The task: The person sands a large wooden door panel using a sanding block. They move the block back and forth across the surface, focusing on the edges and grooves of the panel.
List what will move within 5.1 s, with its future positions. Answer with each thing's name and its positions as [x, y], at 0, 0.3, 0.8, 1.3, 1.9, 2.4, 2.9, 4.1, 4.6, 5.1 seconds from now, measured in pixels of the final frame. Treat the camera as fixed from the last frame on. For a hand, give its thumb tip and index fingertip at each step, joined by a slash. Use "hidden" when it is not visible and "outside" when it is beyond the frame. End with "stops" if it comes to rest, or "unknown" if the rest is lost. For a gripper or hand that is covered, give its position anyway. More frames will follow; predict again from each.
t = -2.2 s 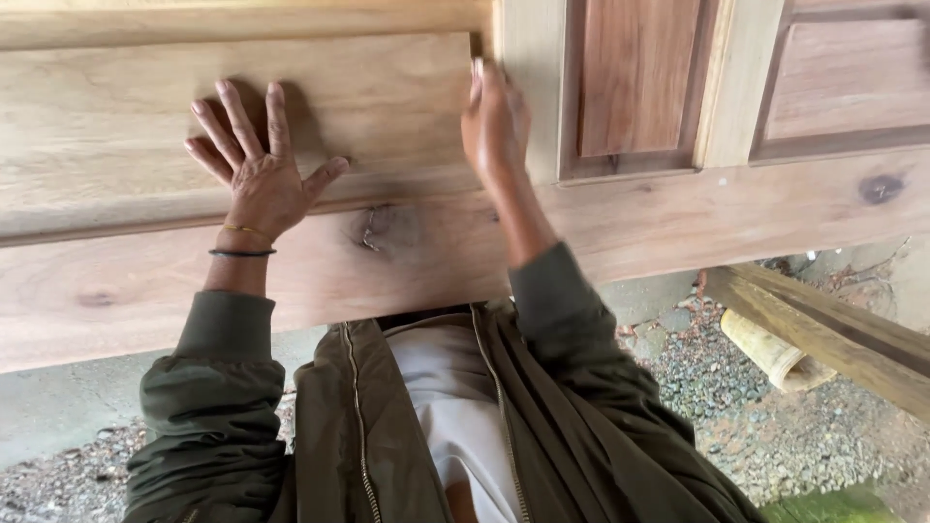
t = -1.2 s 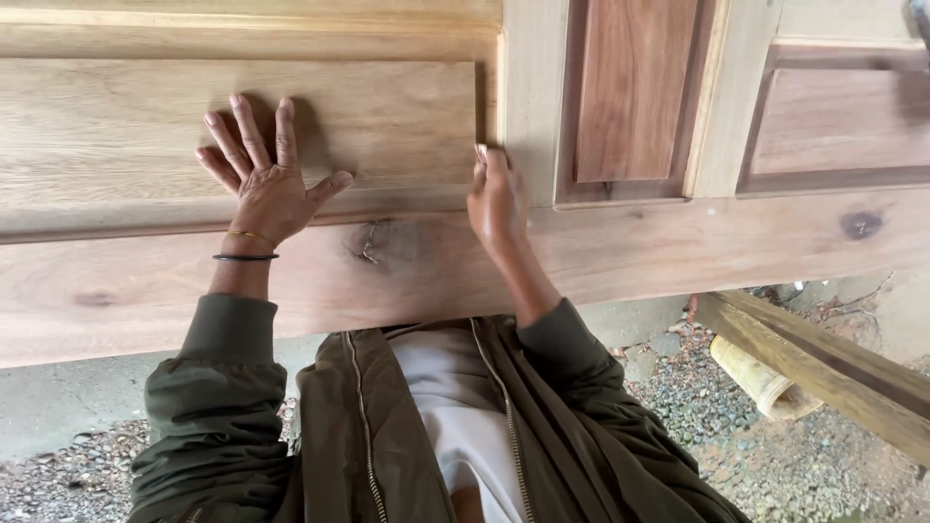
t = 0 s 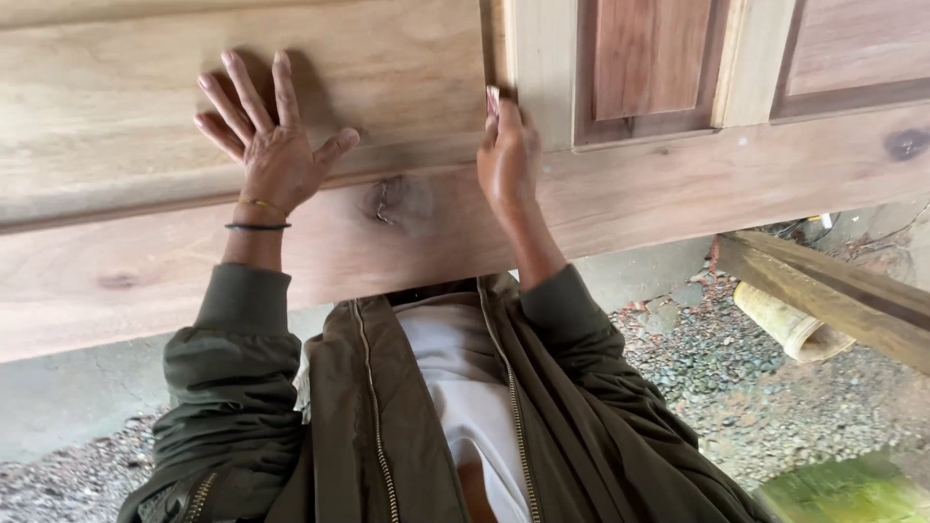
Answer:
folded reddish sandpaper: [493, 99] [494, 102] [491, 82] [491, 71] [551, 148] [495, 169] [495, 97] [489, 78] [490, 66] [459, 162]
left hand: [361, 131]/[277, 55] [361, 131]/[276, 54] [360, 135]/[276, 57] [361, 134]/[278, 57] [490, 136]/[485, 137] [487, 168]/[488, 155] [395, 126]/[365, 63] [387, 123]/[357, 62] [387, 122]/[358, 57] [437, 146]/[435, 139]
right hand: [503, 104]/[490, 114] [501, 120]/[492, 120] [499, 79]/[488, 92] [501, 70]/[483, 79] [554, 158]/[551, 140] [493, 181]/[498, 175] [500, 127]/[494, 130] [502, 101]/[495, 110] [505, 87]/[497, 97] [481, 182]/[481, 159]

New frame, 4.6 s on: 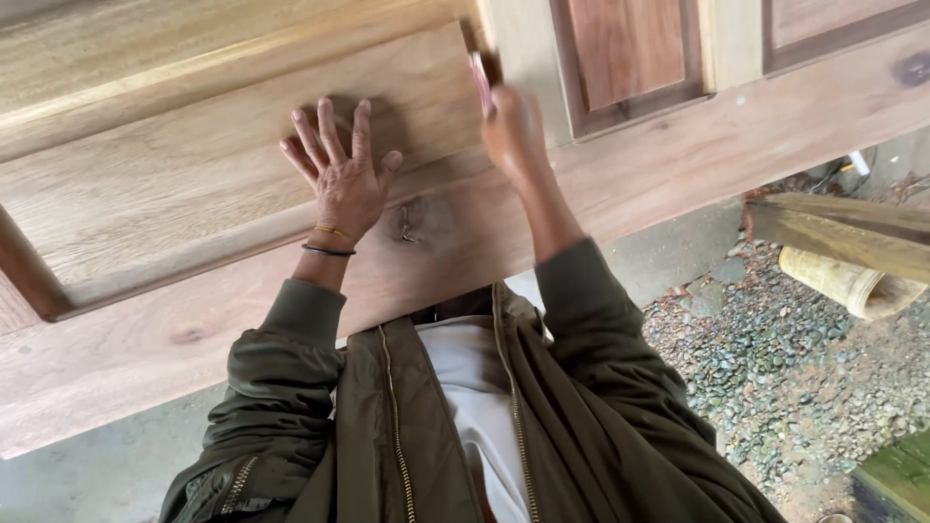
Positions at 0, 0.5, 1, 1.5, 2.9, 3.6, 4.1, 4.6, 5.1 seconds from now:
folded reddish sandpaper: [481, 83] [468, 172] [472, 188] [456, 214] [478, 53] [474, 45] stops
left hand: [398, 152]/[363, 101] [446, 163]/[443, 157] [455, 165]/[458, 180] [453, 169]/[456, 171] [365, 179]/[315, 122] stops
right hand: [498, 99]/[493, 109] [492, 186]/[487, 165] [502, 197]/[494, 186] [464, 222]/[451, 202] [491, 60]/[477, 29] [487, 68]/[477, 48] [492, 69]/[483, 43] [477, 38]/[483, 40] [468, 61]/[472, 53]

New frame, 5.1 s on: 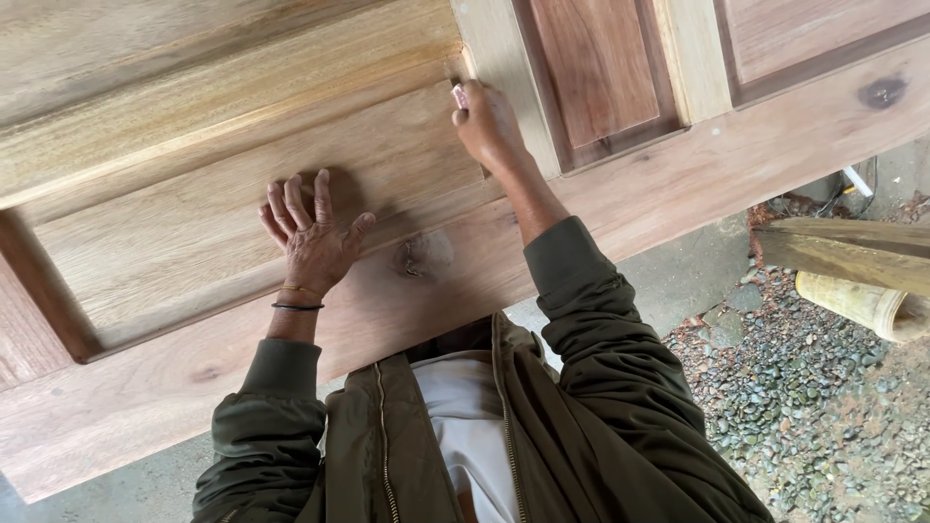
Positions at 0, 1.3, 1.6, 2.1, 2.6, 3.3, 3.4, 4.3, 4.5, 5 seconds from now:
folded reddish sandpaper: [459, 96] [454, 71] [470, 109] [452, 70] [453, 81] [460, 90] [477, 132] [485, 139] [472, 172] [470, 208]
left hand: [370, 219]/[323, 173] [372, 220]/[320, 169] [374, 220]/[320, 167] [375, 219]/[320, 170] [375, 220]/[319, 171] [372, 219]/[319, 168] [374, 220]/[319, 168] [380, 188]/[371, 172] [443, 161]/[458, 152] [471, 222]/[462, 209]
right hand: [458, 113]/[461, 106] [464, 82]/[464, 79] [474, 111]/[470, 108] [471, 90]/[453, 77] [466, 85]/[447, 77] [473, 93]/[466, 92] [481, 127]/[474, 125] [486, 124]/[484, 123] [460, 160]/[465, 157] [465, 213]/[470, 213]

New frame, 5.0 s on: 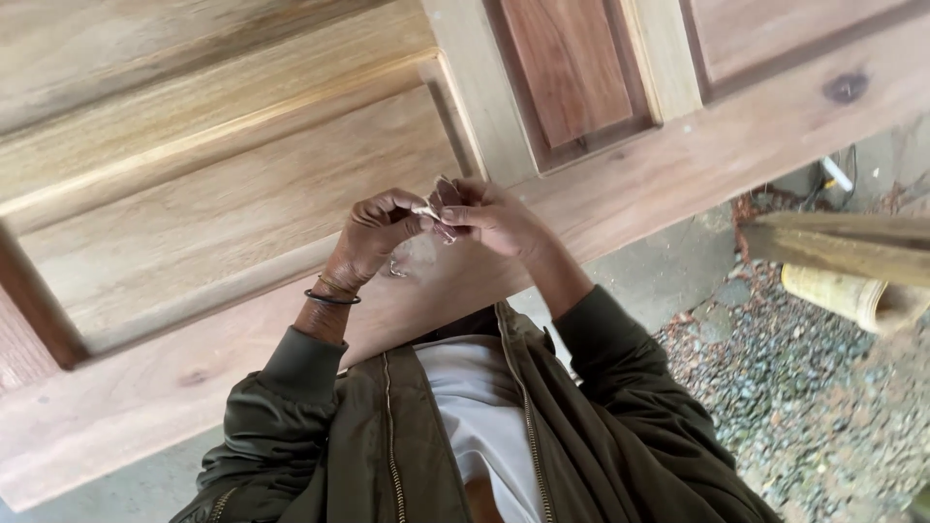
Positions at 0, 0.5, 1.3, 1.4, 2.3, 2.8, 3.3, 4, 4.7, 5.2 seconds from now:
folded reddish sandpaper: [443, 208] [440, 153] [461, 135] [465, 145] [482, 177] [475, 173] [475, 181] [477, 183] [467, 175] [466, 167]
left hand: [445, 221]/[436, 209] [445, 173]/[437, 169] [453, 146]/[456, 151] [465, 149]/[463, 162] [481, 181]/[477, 187] [418, 336]/[395, 347] [436, 315]/[387, 366] stops
right hand: [438, 213]/[443, 212] [452, 142]/[446, 143] [515, 118]/[514, 118] [517, 122]/[514, 122] [488, 165]/[468, 164] [471, 164]/[474, 166] [472, 181]/[482, 174] [474, 168]/[482, 173] [467, 157]/[470, 161] [467, 154]/[469, 156]

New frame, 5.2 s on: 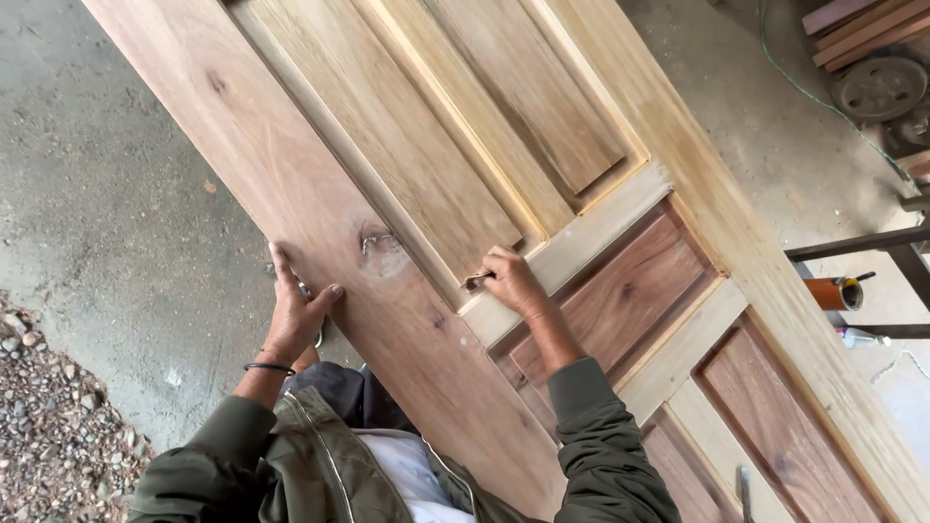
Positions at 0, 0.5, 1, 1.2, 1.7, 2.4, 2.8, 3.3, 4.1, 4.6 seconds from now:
folded reddish sandpaper: [475, 282] [470, 282] [463, 292] [475, 286] [457, 298] [455, 294] [482, 257] [452, 288] [443, 292] [442, 283]
left hand: [338, 285]/[268, 244] [338, 279]/[268, 240] [337, 280]/[270, 239] [335, 283]/[271, 246] [334, 282]/[269, 243] [337, 287]/[268, 249] [340, 282]/[269, 241] [332, 286]/[269, 248] [332, 285]/[267, 248] [416, 308]/[418, 264]
right hand: [486, 280]/[486, 280] [477, 284]/[479, 283] [478, 285]/[472, 285] [488, 275]/[483, 282] [462, 297]/[465, 295] [458, 299]/[459, 295] [467, 263]/[469, 260] [459, 288]/[449, 288] [455, 282]/[452, 293] [445, 289]/[449, 289]

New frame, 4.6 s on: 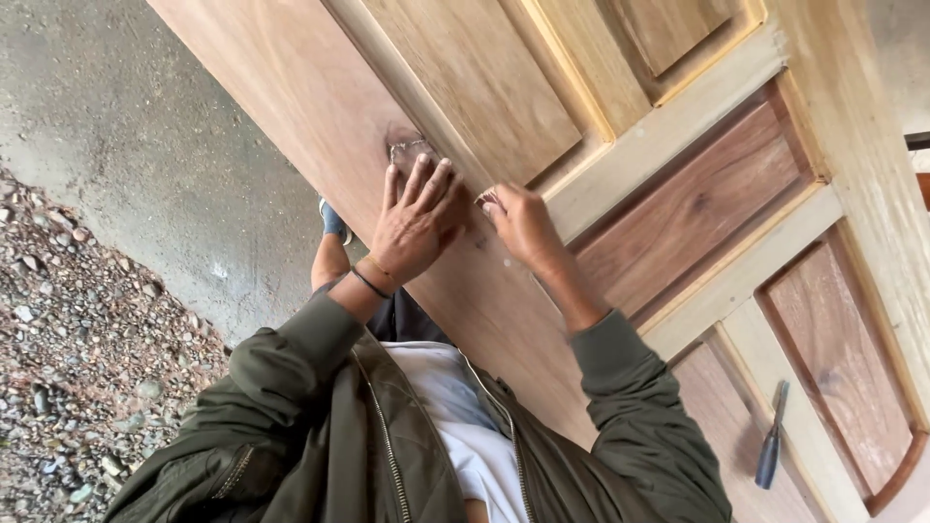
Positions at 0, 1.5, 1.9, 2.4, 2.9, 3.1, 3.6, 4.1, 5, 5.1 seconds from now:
folded reddish sandpaper: [485, 199] outside [347, 49] outside [456, 95] [535, 152] [506, 126] outside outside outside
left hand: [455, 229]/[458, 177] outside outside outside outside [369, 58]/outside outside outside outside outside
right hand: [488, 207]/[494, 207] outside [353, 71]/[355, 46] outside [444, 127]/[450, 93] [513, 172]/[526, 150] [476, 139]/[477, 115] outside outside outside

